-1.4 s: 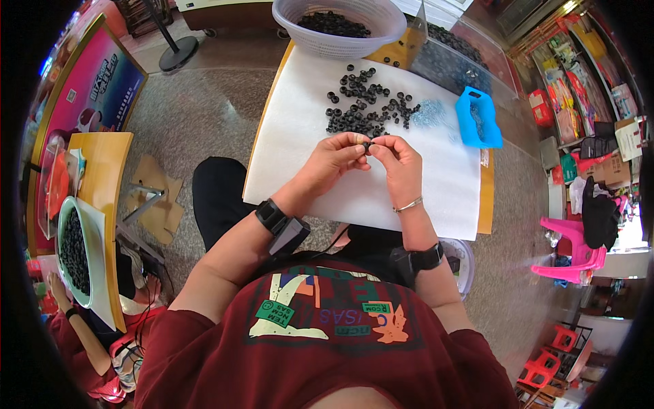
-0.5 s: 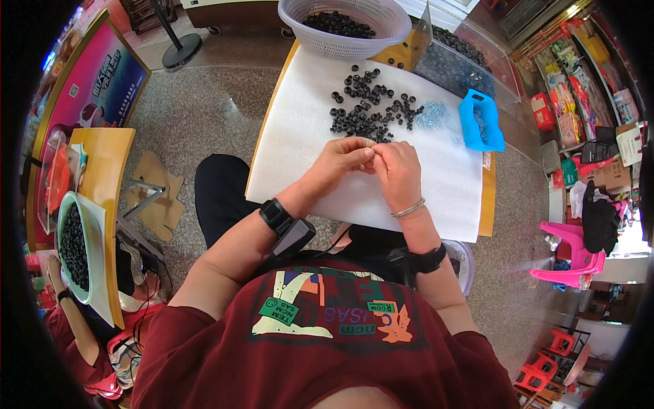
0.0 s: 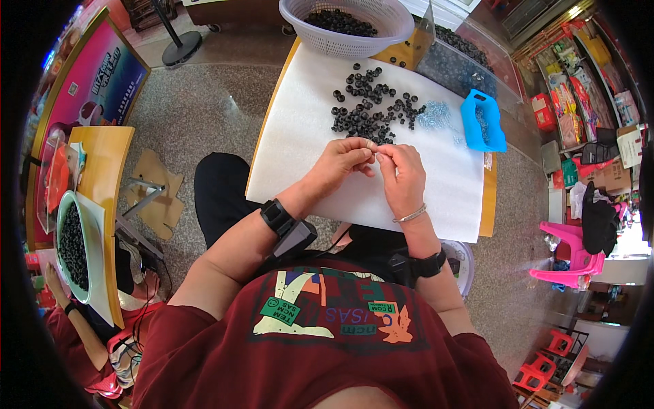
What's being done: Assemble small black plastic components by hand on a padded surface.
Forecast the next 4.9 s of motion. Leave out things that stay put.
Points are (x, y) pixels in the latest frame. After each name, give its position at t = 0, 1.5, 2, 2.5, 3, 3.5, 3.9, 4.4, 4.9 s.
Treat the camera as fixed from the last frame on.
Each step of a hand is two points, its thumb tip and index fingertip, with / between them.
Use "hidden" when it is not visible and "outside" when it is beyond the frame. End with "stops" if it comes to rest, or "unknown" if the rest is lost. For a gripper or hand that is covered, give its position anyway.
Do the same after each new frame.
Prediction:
round black plastic component: hidden (382, 134) (391, 130) (376, 149) stops
left hand: (369, 150)/(377, 151) (378, 169)/(384, 168) (369, 151)/(377, 146) stops
right hand: (385, 157)/(382, 151) (385, 139)/(384, 131) (394, 132)/(396, 128) (382, 147)/(382, 145) (384, 154)/(385, 150) (415, 156)/(415, 155) (420, 158)/(420, 154) (425, 129)/(429, 128) (391, 152)/(388, 148)

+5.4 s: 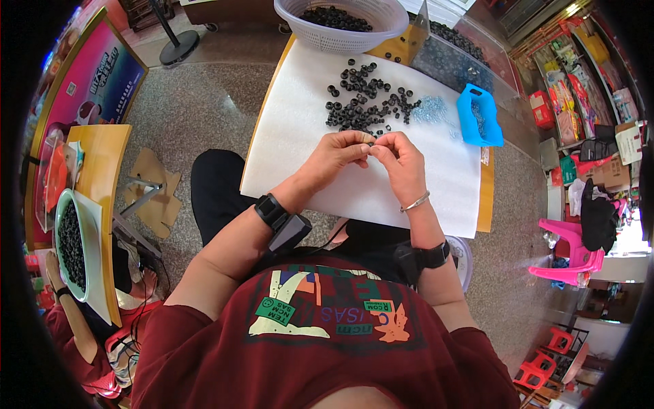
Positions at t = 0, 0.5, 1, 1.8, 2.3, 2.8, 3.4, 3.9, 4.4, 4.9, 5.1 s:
small black plastic insert: (407, 151) (407, 151) (407, 151) (407, 151) (390, 148) (376, 148) (378, 149) (379, 150) (377, 150) hidden hidden
right hand: (376, 148)/(378, 145) (377, 148)/(381, 148) (377, 146)/(380, 145) (416, 155)/(416, 145) (395, 152)/(392, 146) (382, 150)/(381, 143) (382, 153)/(382, 146) (384, 153)/(382, 146) (381, 156)/(381, 146) (380, 156)/(381, 146) (377, 158)/(376, 146)

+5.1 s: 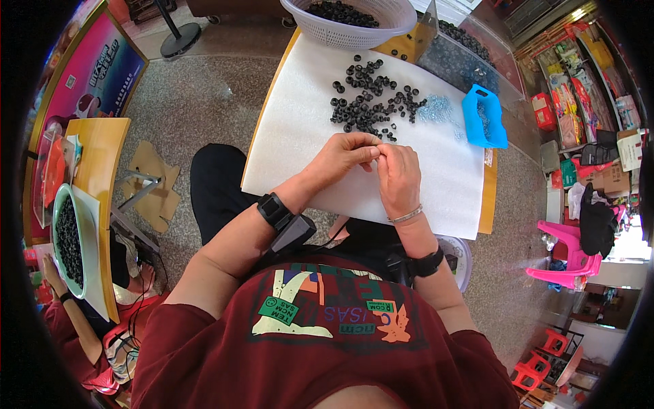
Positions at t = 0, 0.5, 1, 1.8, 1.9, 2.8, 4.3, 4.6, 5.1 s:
round black plastic component: hidden hidden hidden (370, 100) (374, 101) (377, 145) stops
right hand: (381, 157)/(381, 145) (376, 154)/(377, 140) (425, 103)/(426, 99) (374, 106)/(373, 99) (377, 108)/(377, 101) (382, 152)/(383, 146) (426, 129)/(427, 127) (428, 120)/(431, 118) (433, 139)/(435, 135)

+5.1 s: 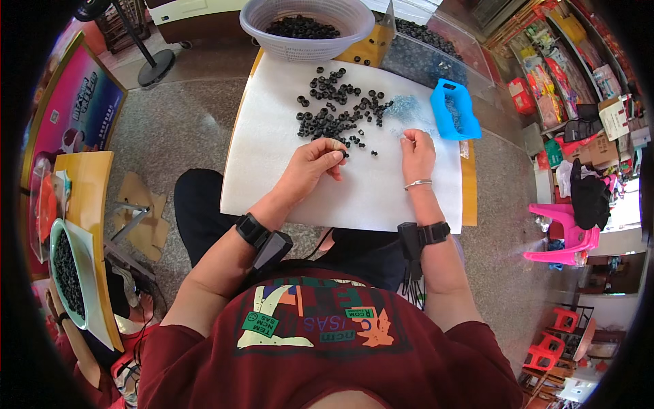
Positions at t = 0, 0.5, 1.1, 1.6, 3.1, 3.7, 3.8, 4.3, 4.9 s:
right hand: (404, 139)/(406, 135) (409, 146)/(414, 138) (398, 139)/(397, 133) (362, 151)/(362, 145) (342, 160)/(345, 158) (424, 172)/(428, 172) (434, 182)/(439, 181) (401, 156)/(406, 155) (384, 154)/(384, 149)

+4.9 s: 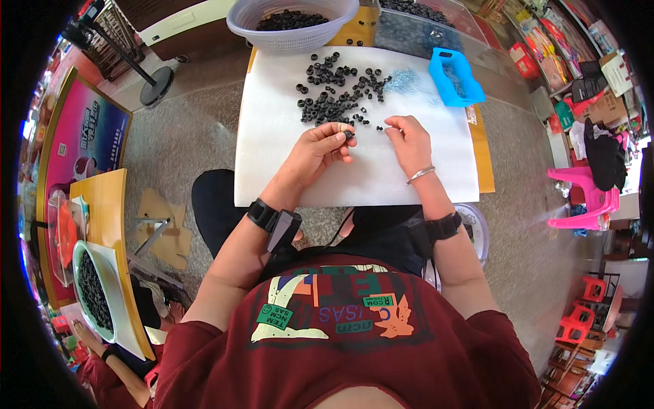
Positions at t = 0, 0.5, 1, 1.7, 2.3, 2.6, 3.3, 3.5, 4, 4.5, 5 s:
small black plastic insert: (379, 128) (360, 129) (356, 136) hidden hidden hidden hidden hidden hidden hidden hidden
round black plastic component: hidden hidden hidden hidden hidden hidden hidden hidden (338, 109) (347, 129) (346, 133)
left hand: (343, 134)/(353, 130) (343, 133)/(352, 131) (346, 135)/(356, 134) (351, 139)/(360, 139) (345, 135)/(355, 138) (346, 135)/(355, 128) (351, 143)/(361, 140) (364, 157)/(372, 157) (356, 146)/(362, 151) (341, 131)/(346, 125) (341, 134)/(348, 130)
right hand: (390, 129)/(390, 125) (367, 131)/(364, 127) (362, 138)/(359, 131) (358, 142)/(355, 134) (361, 143)/(357, 132) (352, 147)/(350, 133) (430, 17)/(435, 9) (359, 100)/(356, 94) (342, 112)/(343, 107) (352, 136)/(348, 123) (390, 140)/(391, 133)

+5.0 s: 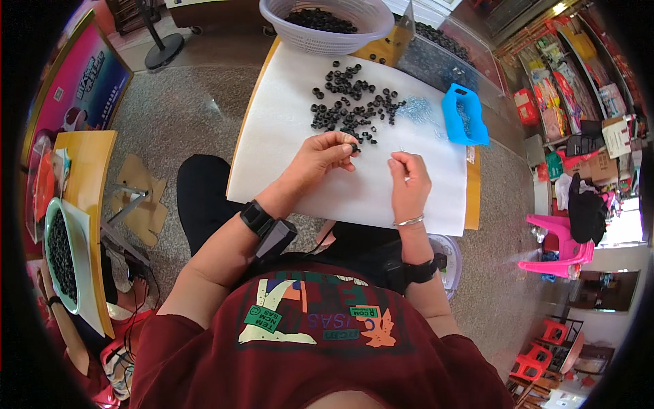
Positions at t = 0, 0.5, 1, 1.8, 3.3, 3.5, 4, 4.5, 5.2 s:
left hand: (349, 147)/(356, 144) (351, 149)/(359, 146) (351, 147)/(359, 147) (350, 146)/(359, 143) (349, 153)/(355, 152) (348, 155)/(354, 152) (347, 150)/(354, 149) (355, 160)/(362, 163) (350, 149)/(359, 149)
right hand: (394, 163)/(396, 157) (402, 151)/(404, 143) (364, 152)/(365, 146) (378, 144)/(379, 139) (363, 160)/(360, 150) (360, 159)/(358, 151) (358, 154)/(358, 147) (358, 166)/(356, 159) (364, 159)/(363, 149)

